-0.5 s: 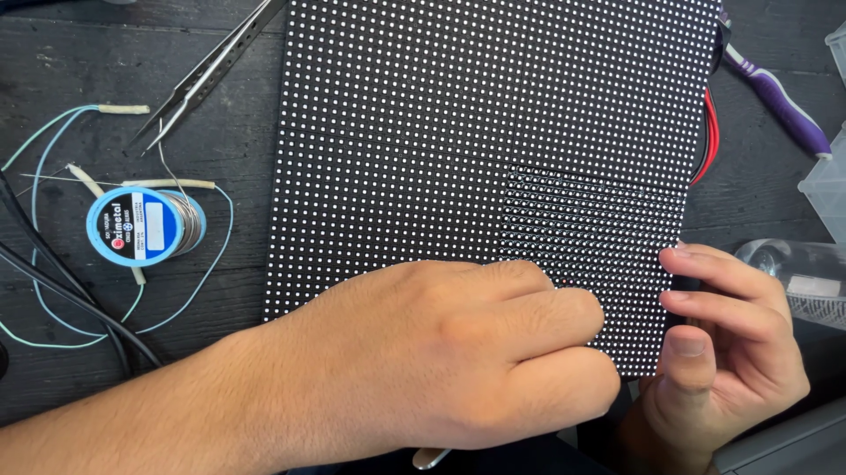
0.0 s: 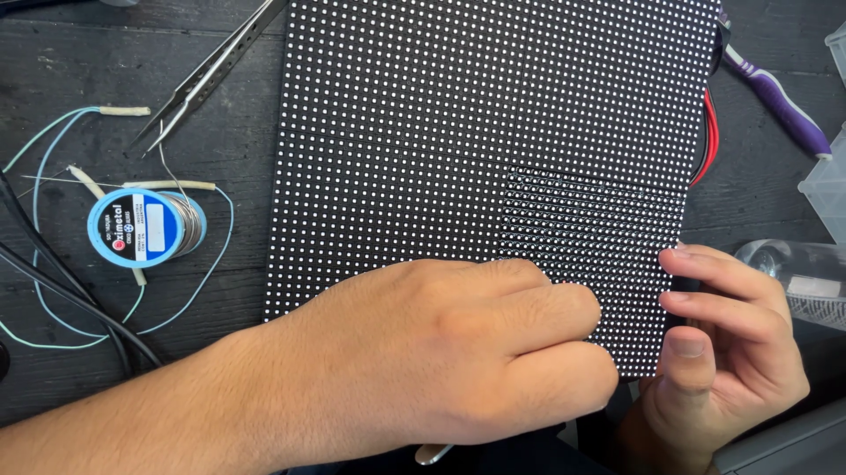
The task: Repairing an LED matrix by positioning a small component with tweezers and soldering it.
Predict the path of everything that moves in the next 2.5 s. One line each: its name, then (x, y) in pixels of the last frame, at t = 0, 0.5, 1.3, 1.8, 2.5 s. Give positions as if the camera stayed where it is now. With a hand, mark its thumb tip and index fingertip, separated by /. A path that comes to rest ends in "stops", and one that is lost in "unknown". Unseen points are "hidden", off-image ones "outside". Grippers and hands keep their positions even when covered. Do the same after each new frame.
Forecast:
silver metal tweezers with rounded end: (432, 453) (438, 448) (435, 451) (433, 443) outside
left hand: (542, 342)/(543, 373) (551, 332)/(547, 364) (552, 336)/(539, 368) (540, 351)/(555, 361) outside
right hand: (691, 330)/(671, 303) (691, 326)/(675, 302) (690, 326)/(674, 302) (699, 333)/(678, 307) outside/(663, 424)

